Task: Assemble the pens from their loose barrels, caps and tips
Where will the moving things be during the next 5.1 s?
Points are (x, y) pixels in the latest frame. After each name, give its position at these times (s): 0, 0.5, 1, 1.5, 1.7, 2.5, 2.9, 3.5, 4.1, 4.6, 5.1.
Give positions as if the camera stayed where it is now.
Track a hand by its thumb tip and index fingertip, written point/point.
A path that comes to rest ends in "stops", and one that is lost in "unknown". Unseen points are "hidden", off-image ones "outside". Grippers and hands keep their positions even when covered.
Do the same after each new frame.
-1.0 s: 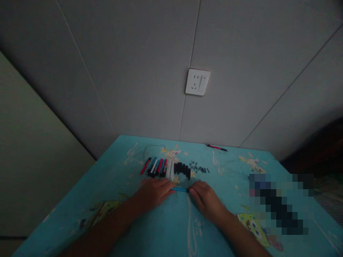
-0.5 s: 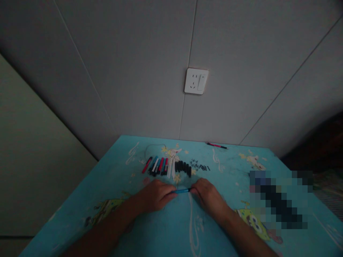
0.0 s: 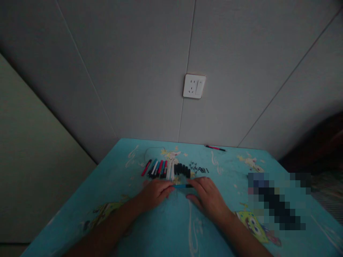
blue pen barrel: (179, 186) (179, 190) (179, 190) (179, 190) (180, 189) (174, 177) (180, 190) (177, 188) (171, 176) (171, 174) (173, 176)
black pen grip: (189, 186) (190, 191) (191, 191) (190, 190) (192, 188) (200, 183) stops
white ink refill: hidden hidden hidden hidden hidden (190, 179) (188, 181) (184, 182) hidden hidden (174, 178)
left hand: (174, 189)/(175, 191) (173, 193)/(175, 189) (172, 194)/(175, 190) (173, 193)/(175, 189) (173, 193)/(176, 189) (170, 183)/(172, 178) (176, 193)/(179, 189) (174, 191)/(176, 187) (169, 180)/(170, 177) (168, 178)/(169, 175) (170, 180)/(172, 176)
right hand: (190, 196)/(188, 184) (189, 196)/(187, 189) (190, 195)/(188, 188) (191, 193)/(188, 188) (191, 192)/(190, 187) (199, 185)/(196, 183) (196, 188)/(191, 185) (198, 187)/(192, 184) (199, 183)/(196, 184) (198, 185)/(194, 186) (197, 185)/(194, 186)

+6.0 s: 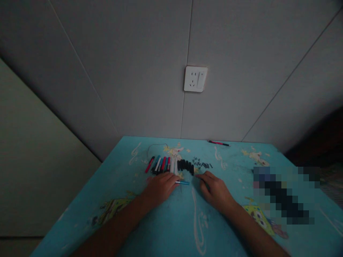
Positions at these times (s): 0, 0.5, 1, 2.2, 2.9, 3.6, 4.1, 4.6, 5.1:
blue pen barrel: (182, 183) (183, 184) (183, 183) (183, 185) (184, 181) (185, 186) (183, 184) (171, 178) (170, 182)
black pen grip: (204, 181) (219, 168) (221, 169) (219, 170) (207, 180) hidden hidden hidden (203, 177)
left hand: (179, 184)/(180, 181) (179, 186)/(180, 182) (178, 186)/(179, 183) (178, 186)/(180, 183) (179, 185)/(181, 182) (182, 190)/(184, 181) (179, 185)/(179, 177) (174, 182)/(175, 174) (174, 183)/(177, 177)
right hand: (203, 182)/(197, 177) (216, 168)/(214, 163) (217, 167)/(217, 166) (216, 168)/(215, 165) (201, 180)/(198, 172) (188, 194)/(190, 195) (188, 193)/(188, 193) (196, 191)/(189, 173) (200, 179)/(197, 173)

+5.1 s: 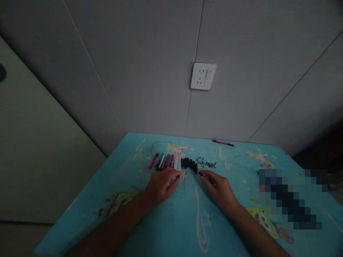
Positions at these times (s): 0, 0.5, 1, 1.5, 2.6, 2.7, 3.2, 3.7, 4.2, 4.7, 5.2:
blue pen barrel: (174, 179) (174, 179) (174, 179) (171, 174) (156, 155) (156, 156) (156, 157) (157, 159) stops
black pen grip: (207, 176) (209, 172) (196, 159) hidden hidden hidden hidden hidden hidden hidden hidden
red pen barrel: (222, 143) (222, 143) (222, 143) (222, 143) (222, 143) (222, 143) (222, 141) (221, 138) (191, 171) (186, 184) (189, 187)
black pen grip: (230, 145) (230, 145) (230, 145) (230, 145) (230, 145) (230, 145) (231, 143) (229, 142) (201, 176) (198, 184) (199, 184)
left hand: (177, 181)/(181, 174) (180, 183)/(185, 177) (178, 179)/(182, 172) (176, 175)/(179, 168) (158, 156)/(158, 151) (158, 156)/(158, 152) (156, 155)/(157, 153) (167, 163)/(170, 160) (178, 177)/(181, 167) (182, 186)/(181, 185) (185, 188)/(182, 194)
right hand: (204, 178)/(200, 172) (208, 174)/(205, 170) (193, 160)/(192, 158) (201, 168)/(197, 165) (200, 182)/(194, 179) (201, 182)/(194, 178) (231, 147)/(230, 143) (233, 145)/(231, 143) (206, 180)/(201, 177) (203, 183)/(206, 191) (205, 186)/(204, 188)

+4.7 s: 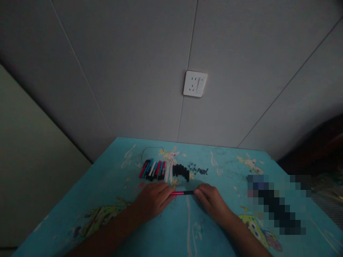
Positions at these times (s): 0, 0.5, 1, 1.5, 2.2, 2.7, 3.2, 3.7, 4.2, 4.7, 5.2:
black pen grip: (189, 193) (190, 193) (189, 194) (188, 192) (187, 186) (187, 186) (188, 189) (188, 192) (188, 190) (188, 196) (188, 194)
small pen tip: hidden hidden hidden (196, 191) (194, 185) (196, 183) (200, 175) (196, 171) hidden hidden hidden
left hand: (173, 196)/(172, 194) (176, 198)/(172, 205) (173, 198)/(172, 198) (171, 196)/(172, 194) (172, 193)/(172, 192) (172, 193)/(172, 190) (172, 195)/(173, 192) (174, 197)/(174, 195) (174, 196)/(174, 192) (176, 201)/(174, 200) (176, 200)/(172, 200)
right hand: (195, 191)/(197, 200) (196, 195)/(195, 197) (195, 194)/(192, 194) (194, 196)/(191, 192) (197, 187)/(192, 185) (199, 186)/(194, 185) (202, 180)/(199, 177) (199, 176)/(196, 173) (199, 183)/(196, 178) (188, 199)/(186, 200) (189, 197)/(186, 194)

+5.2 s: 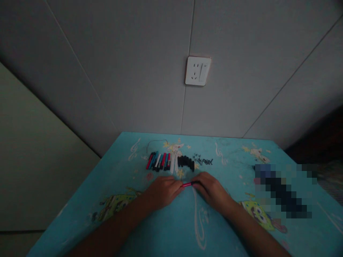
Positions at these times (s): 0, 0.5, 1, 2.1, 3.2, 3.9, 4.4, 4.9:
red pen barrel: (185, 185) (185, 186) (186, 187) (173, 178) hidden (180, 178) (181, 182) (181, 187)
black pen grip: (195, 183) (194, 184) (196, 186) (205, 174) (206, 176) (222, 163) (219, 162) (190, 160)
white ink refill: hidden hidden hidden (192, 175) (192, 179) (190, 172) (193, 179) (197, 182)
left hand: (183, 189)/(179, 189) (182, 190)/(179, 189) (182, 189)/(180, 188) (174, 183)/(185, 176) (176, 188)/(189, 182) (174, 185)/(186, 178) (178, 190)/(190, 184) (180, 193)/(192, 186)
right hand: (196, 186)/(192, 183) (193, 190)/(189, 183) (194, 189)/(191, 181) (204, 177)/(199, 174) (204, 178)/(201, 178) (217, 162)/(218, 163) (218, 162)/(216, 157) (189, 162)/(190, 156)

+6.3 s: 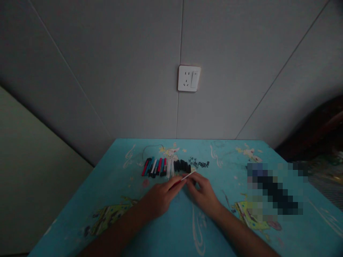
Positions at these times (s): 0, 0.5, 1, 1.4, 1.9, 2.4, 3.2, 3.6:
red pen barrel: (178, 191) (178, 192) (178, 193) hidden hidden hidden (179, 189) (177, 182)
white ink refill: (188, 176) (195, 174) (187, 181) (179, 171) (172, 166) stops
left hand: (173, 190)/(186, 181) (177, 193)/(184, 185) (182, 206)/(186, 196) (176, 189)/(180, 186) (165, 180)/(173, 174) (167, 179)/(173, 172) (180, 195)/(185, 179) (175, 182)/(173, 175)
right hand: (187, 180)/(182, 176) (202, 167)/(195, 171) (189, 176)/(182, 178) (190, 174)/(183, 179) (190, 175)/(187, 184) (189, 177)/(187, 186) (181, 191)/(177, 191) (181, 188)/(178, 187)

